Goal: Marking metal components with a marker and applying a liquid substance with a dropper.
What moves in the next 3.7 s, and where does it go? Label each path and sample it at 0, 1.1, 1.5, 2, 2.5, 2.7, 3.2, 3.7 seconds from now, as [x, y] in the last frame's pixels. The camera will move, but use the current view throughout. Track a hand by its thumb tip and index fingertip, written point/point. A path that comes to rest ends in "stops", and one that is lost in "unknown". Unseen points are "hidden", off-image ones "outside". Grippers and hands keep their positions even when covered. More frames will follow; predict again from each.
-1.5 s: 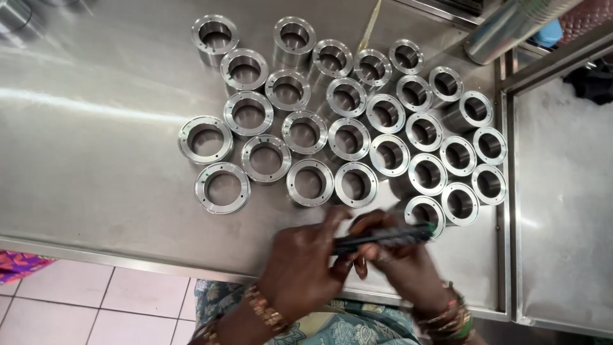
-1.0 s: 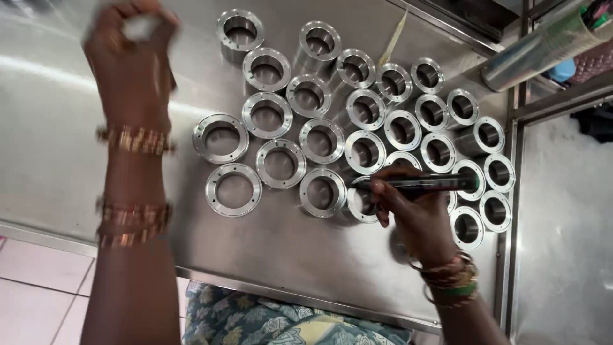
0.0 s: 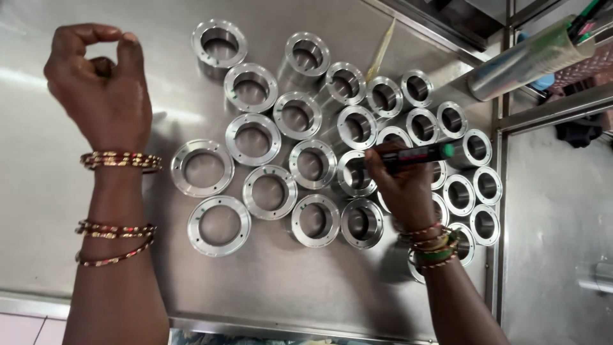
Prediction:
black marker with green end: [407, 155] [423, 98] [435, 113] [501, 105] [459, 105] [482, 110] [500, 122] [494, 150]
left hand: [129, 41]/[113, 38] [126, 47]/[108, 49] [128, 46]/[108, 46] [122, 53]/[104, 51] [116, 60]/[95, 58] [112, 75]/[101, 75] [116, 77]/[102, 72] [124, 71]/[119, 63]
right hand: [369, 154]/[369, 156] [386, 98]/[386, 112] [393, 114]/[395, 124] [462, 97]/[457, 110] [424, 104]/[424, 116] [438, 105]/[438, 119] [461, 116]/[461, 125] [460, 141]/[458, 153]

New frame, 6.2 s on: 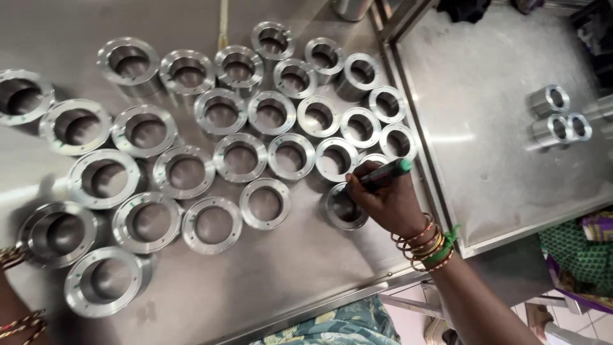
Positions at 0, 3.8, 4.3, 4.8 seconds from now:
black marker with green end: [377, 176] [433, 74] [442, 148] [473, 154]
right hand: [354, 180]/[358, 183] [400, 77]/[399, 91] [415, 146]/[420, 155] [433, 153]/[434, 167]

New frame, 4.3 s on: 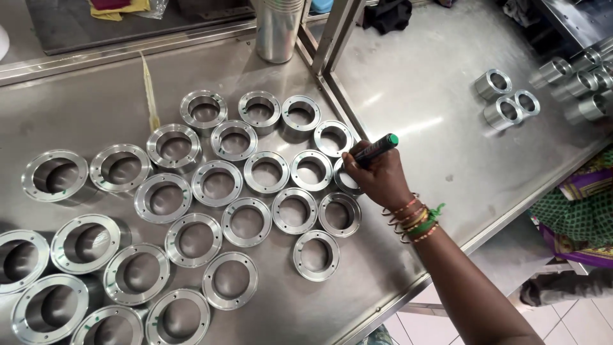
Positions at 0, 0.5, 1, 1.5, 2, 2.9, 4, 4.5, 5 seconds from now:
black marker with green end: [370, 153] [393, 154] outside outside outside [290, 317] [266, 252] outside outside
right hand: [345, 157]/[352, 164] [355, 164]/[361, 176] outside outside outside [285, 336]/[280, 318] [221, 285]/[227, 277] outside outside

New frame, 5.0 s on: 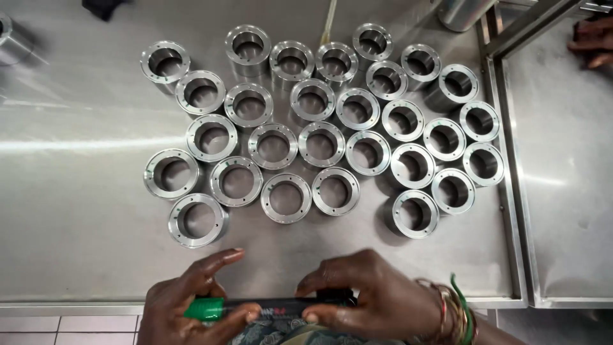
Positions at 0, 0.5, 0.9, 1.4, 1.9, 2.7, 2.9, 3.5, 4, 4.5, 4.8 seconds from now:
black marker with green end: [280, 309] [337, 281] [332, 277] stops
green marker cap: [204, 309] [293, 280] [288, 285] stops
clear plastic dropper: [330, 17] [330, 17] [332, 32] outside [241, 56] [181, 58] [160, 65] [154, 40] [154, 42] [196, 108] [201, 113]
steel cylindrical sleeve: [165, 62] [165, 62] [165, 62] [165, 62] [165, 62] [165, 62] [165, 62] [165, 62] [165, 62] [150, 120] [135, 125]
left hand: [250, 302]/[239, 257] [300, 278]/[301, 240] [172, 267]/[142, 238] [87, 176]/[69, 159] [151, 97]/[153, 88] [101, 92]/[144, 82] [94, 95]/[142, 83] [89, 97]/[142, 83] [125, 100]/[144, 86] [152, 116]/[128, 88] [133, 116]/[113, 91]
right hand: [308, 326]/[298, 295] [353, 292]/[346, 259] [329, 61]/[358, 58] [359, 16]/[361, 24] [291, 12]/[290, 22] [218, 17]/[224, 26] [195, 25]/[204, 32] outside/[197, 7] outside/[195, 8] [249, 67]/[253, 69] [256, 73]/[261, 74]

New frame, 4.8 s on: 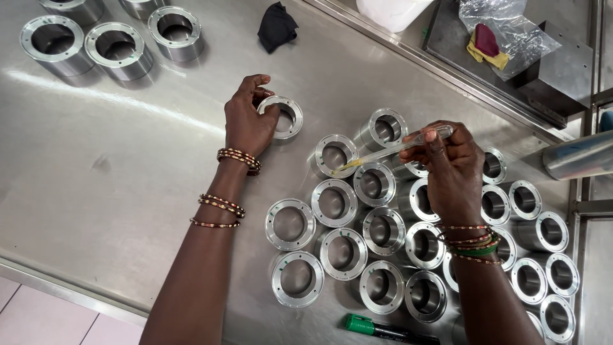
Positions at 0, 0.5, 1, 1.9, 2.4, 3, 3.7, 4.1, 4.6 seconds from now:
clear plastic dropper: [391, 150] [388, 122] [415, 136] [455, 125] [468, 135] [458, 115] [399, 170] [388, 196] [422, 190]
steel cylindrical sleeve: [280, 118] [280, 117] [277, 117] [290, 121] [285, 117] [279, 117] [270, 107] stops
steel cylindrical sleeve: [336, 156] [336, 156] [336, 156] [329, 149] [323, 142] [320, 142] [312, 126] stops
left hand: [272, 106]/[267, 79] [271, 105]/[266, 79] [283, 108]/[273, 83] [315, 143]/[301, 97] [310, 137]/[292, 95] [306, 135]/[286, 93] [298, 120]/[273, 87] stops
right hand: [433, 132]/[426, 131] [424, 103]/[418, 105] [460, 121]/[452, 121] [511, 112]/[497, 117] [518, 123]/[509, 128] [508, 105]/[498, 108] [439, 158]/[431, 155] [427, 180]/[419, 174] [468, 178]/[458, 172]

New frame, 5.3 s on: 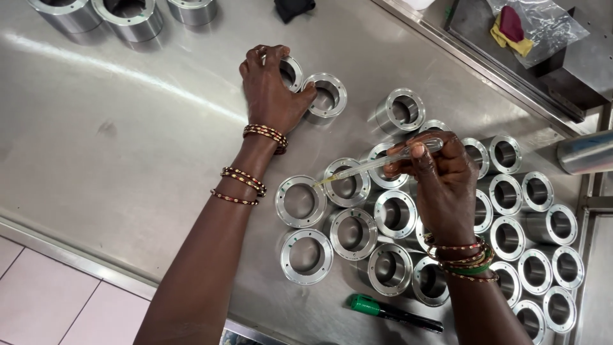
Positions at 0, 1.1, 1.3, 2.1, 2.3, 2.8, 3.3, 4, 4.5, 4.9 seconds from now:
clear plastic dropper: [376, 163] [364, 198] [380, 213] [345, 249] [356, 248] [383, 257] [477, 247] [483, 225] [497, 204] [597, 96]
steel cylindrical sleeve: [282, 73] [279, 78] [280, 79] [286, 78] [287, 77] [287, 74] [268, 66] stops
steel cylindrical sleeve: [346, 182] [346, 182] [346, 182] [346, 182] [346, 182] [346, 182] [346, 182] [306, 165] [333, 118] [333, 118]
steel cylindrical sleeve: [306, 256] [306, 256] [306, 256] [306, 256] [306, 256] [306, 256] [306, 256] [286, 217] [301, 150] [301, 150]
steel cylindrical sleeve: [405, 109] [405, 109] [405, 109] [405, 109] [405, 109] [405, 109] [405, 109] [405, 109] [405, 109] [369, 68]
left hand: [309, 87]/[284, 51] [311, 90]/[284, 52] [312, 93]/[286, 53] [316, 89]/[293, 51] [317, 89]/[291, 49] [317, 83]/[291, 55] [339, 175]/[344, 126] [273, 200]/[281, 163] [349, 137]/[385, 114] [348, 104]/[360, 62]
right hand: [419, 148]/[412, 142] [407, 180]/[400, 176] [425, 199]/[416, 194] [384, 237]/[375, 225] [399, 237]/[390, 227] [427, 249]/[419, 238] [550, 255]/[533, 258] [565, 230]/[546, 233] [579, 212]/[559, 208] outside

